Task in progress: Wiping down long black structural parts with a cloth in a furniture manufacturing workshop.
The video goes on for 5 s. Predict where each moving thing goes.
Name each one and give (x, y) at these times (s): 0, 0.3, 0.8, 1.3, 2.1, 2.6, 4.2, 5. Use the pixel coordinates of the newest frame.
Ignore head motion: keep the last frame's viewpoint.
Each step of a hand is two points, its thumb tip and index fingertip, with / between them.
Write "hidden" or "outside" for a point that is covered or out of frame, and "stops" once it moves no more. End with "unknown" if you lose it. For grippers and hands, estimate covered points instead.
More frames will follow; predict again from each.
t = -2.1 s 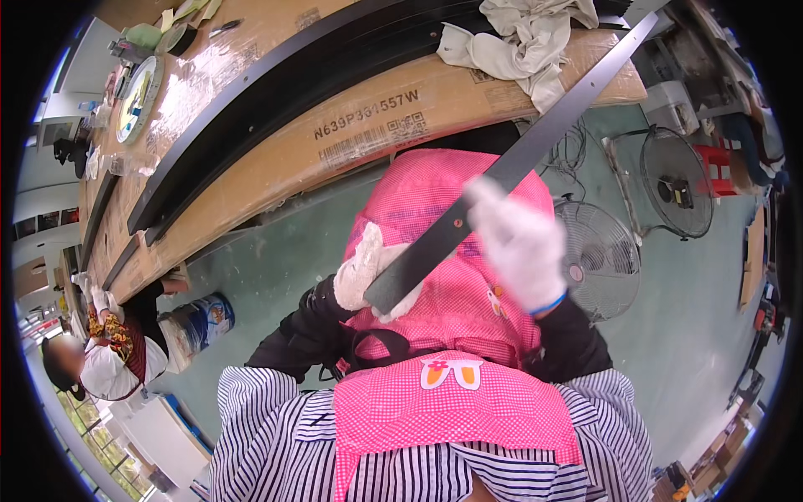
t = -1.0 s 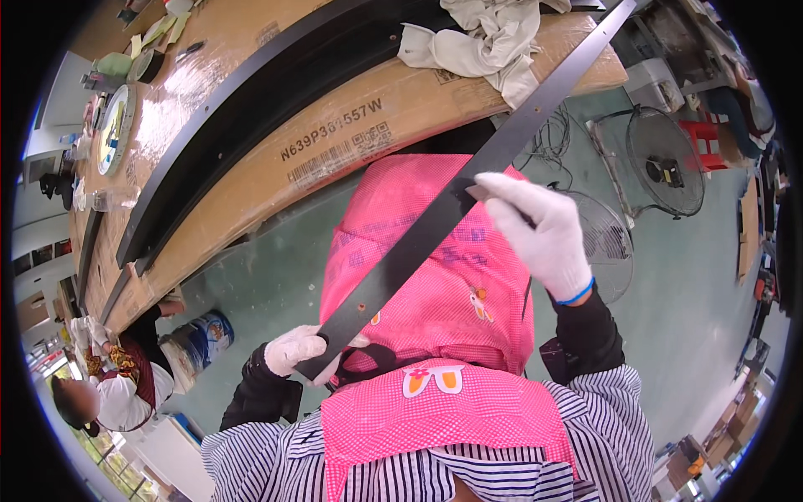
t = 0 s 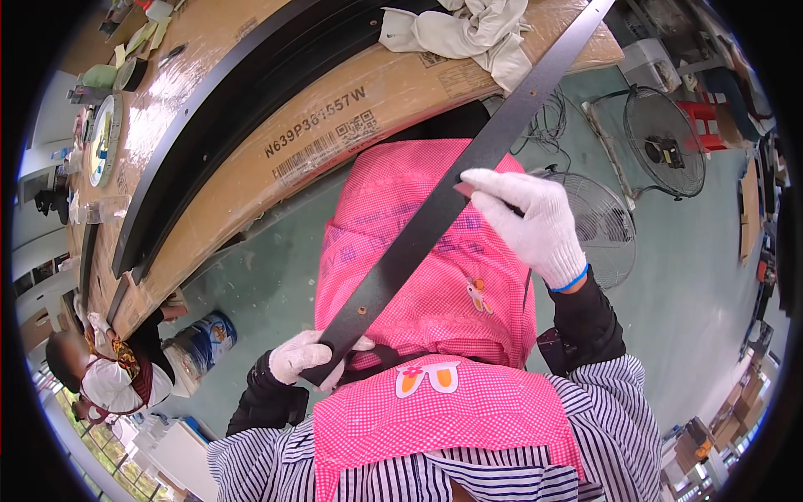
long curved black strip with holes: (448, 201) (447, 201) (448, 201) (449, 202) (465, 187) (465, 187) (465, 187) (444, 189)
small scraper blade: (465, 188) (467, 190) (463, 196) (469, 187) (434, 233) (431, 247) (471, 194) (526, 121)
left hand: (325, 352)/(365, 345) (328, 352)/(368, 345) (330, 353)/(369, 343) (330, 356)/(368, 345) (335, 355)/(374, 343) (335, 354)/(373, 345) (337, 355)/(376, 342) (317, 367)/(348, 353)
right hand: (475, 202)/(468, 183) (479, 198)/(470, 178) (477, 204)/(468, 184) (480, 199)/(471, 179) (448, 252)/(432, 233) (447, 257)/(434, 239) (472, 227)/(464, 199) (467, 158)/(445, 134)

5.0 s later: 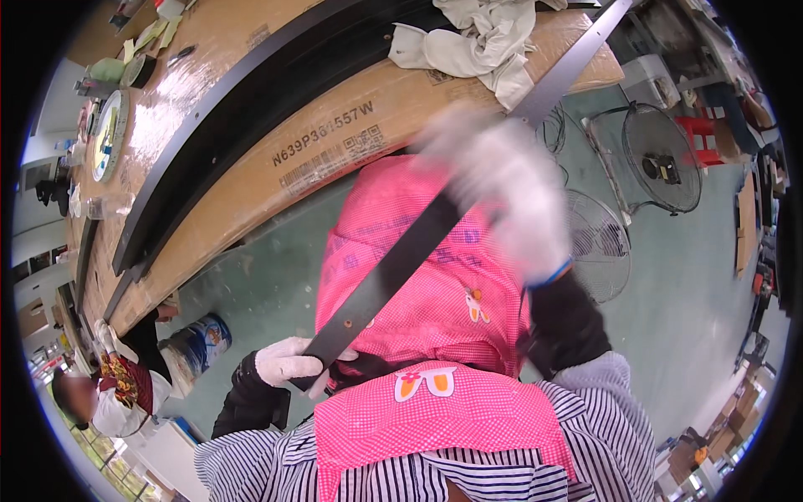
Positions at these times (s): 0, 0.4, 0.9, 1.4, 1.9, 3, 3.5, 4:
long curved black strip with holes: (452, 203) (468, 183) (476, 172) (478, 209) stops
small scraper blade: (535, 142) (555, 118) (552, 113) (448, 251) (448, 257) (463, 249) (500, 191) (499, 192)
left hand: (320, 370)/(350, 358) (297, 387)/(309, 384) (441, 231)/(442, 236) (416, 286)/(418, 307) stops
right hand: (478, 176)/(460, 152) (547, 88)/(529, 91) (550, 104)/(544, 99) (459, 260)/(449, 239) (462, 266)/(450, 251) (475, 259)/(464, 240) (511, 200)/(506, 179) (510, 197)/(506, 178)

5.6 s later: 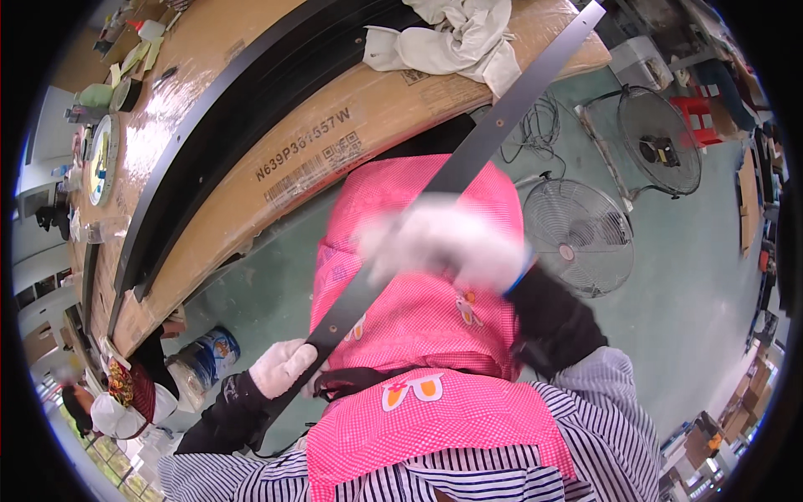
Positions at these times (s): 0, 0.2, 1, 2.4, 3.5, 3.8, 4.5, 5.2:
long curved black strip with holes: (439, 195) (435, 218) (433, 237) (440, 226) (430, 211) (426, 213) stops
small scraper blade: hidden (593, 107) (450, 224) (499, 145) (520, 97) (490, 123) (532, 84) (536, 83)
left hand: (312, 348)/(322, 369) (319, 359)/(321, 380) (332, 369)/(330, 391) (335, 371)/(324, 383) (311, 379)/(307, 389) (312, 381)/(300, 397) (308, 379)/(288, 395) (313, 378)/(295, 396)
right hand: (419, 236)/(391, 228) (589, 87)/(575, 87) (466, 224)/(456, 205) (504, 165)/(497, 144) (528, 105)/(521, 92) (515, 118)/(506, 101) (540, 93)/(535, 80) (540, 93)/(536, 82)

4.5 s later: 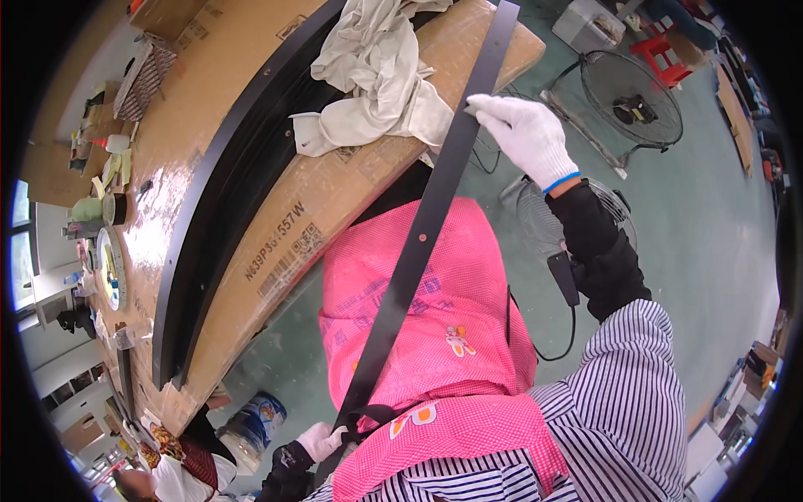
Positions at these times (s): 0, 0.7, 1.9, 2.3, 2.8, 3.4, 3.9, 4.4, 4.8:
long curved black strip with holes: (414, 251) (414, 252) (402, 250) (388, 253) (394, 245) (407, 284) stops
small scraper blade: (472, 109) (475, 107) (315, 387) (520, 65) (477, 110) (538, 62) (452, 193) (453, 200) (453, 202)
left hand: (345, 429)/(331, 445) (349, 428)/(337, 445) (298, 385)/(342, 393) (310, 418)/(312, 427) (379, 281)/(386, 315) (350, 415)/(356, 435) stops
right hand: (481, 117)/(474, 103) (481, 118)/(475, 105) (323, 392)/(319, 392) (504, 53)/(500, 43) (470, 106)/(458, 96) (529, 32)/(520, 33) (466, 195)/(455, 181) (467, 202)/(455, 188) (467, 208)/(455, 196)

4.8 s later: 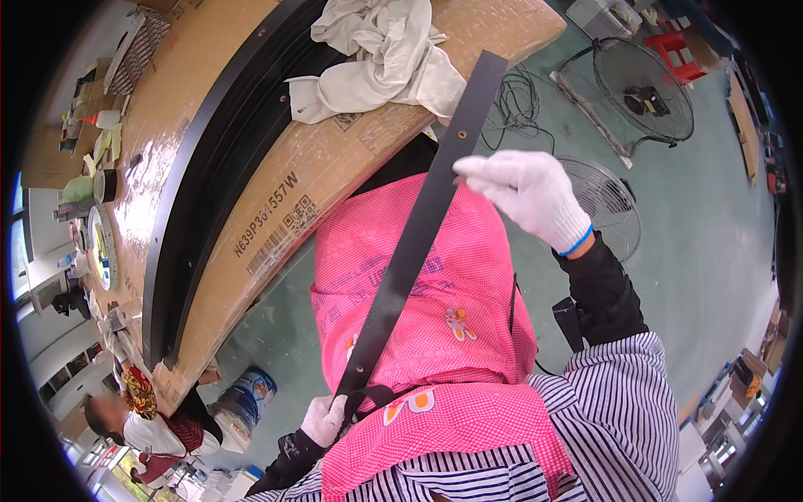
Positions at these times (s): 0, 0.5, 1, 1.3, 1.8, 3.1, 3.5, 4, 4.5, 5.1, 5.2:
small scraper blade: (460, 179) (491, 136) (537, 72) (485, 94) (473, 125) (479, 133) (449, 174) (551, 63) (553, 46) (533, 38) (528, 38)
right hand: (476, 187)/(463, 173) (499, 148)/(496, 129) (503, 76)/(495, 63) (496, 98)/(491, 98) (486, 131)/(475, 114) (494, 136)/(484, 123) (456, 186)/(451, 179) (541, 57)/(529, 44) (564, 19)/(550, 16) (515, 52)/(514, 55) (511, 52)/(510, 56)

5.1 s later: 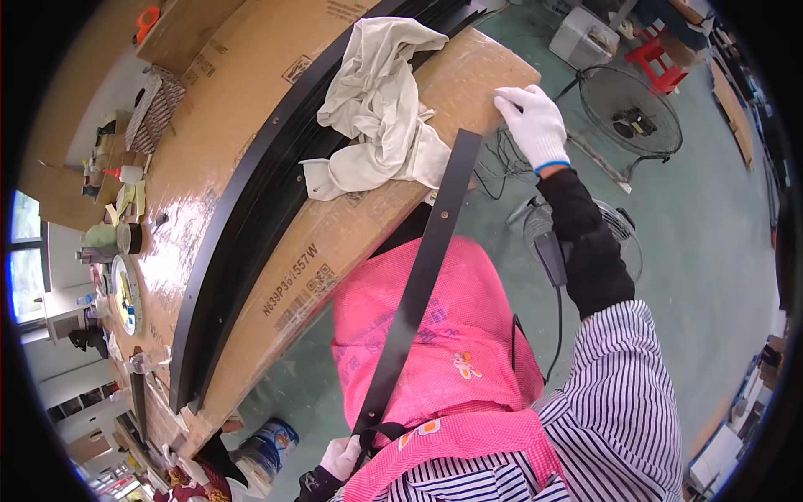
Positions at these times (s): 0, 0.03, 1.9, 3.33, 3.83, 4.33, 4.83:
long curved black strip with holes: (408, 316) (407, 317) (412, 342) (409, 326) (412, 323) (407, 329) (418, 318)
small scraper blade: (502, 99) (497, 102) hidden (421, 308) (425, 311) (430, 281) (435, 248)
left hand: (357, 437)/(363, 452) (358, 437)/(364, 452) (403, 378)/(400, 382) (394, 338)/(407, 356) (398, 336)/(411, 354) (346, 324)/(414, 348) (359, 280)/(433, 309)
right hand: (488, 116)/(487, 119) (484, 118)/(484, 122) (467, 223)/(457, 224) (438, 306)/(427, 294) (444, 288)/(433, 274) (451, 241)/(439, 238) (438, 233)/(429, 236)

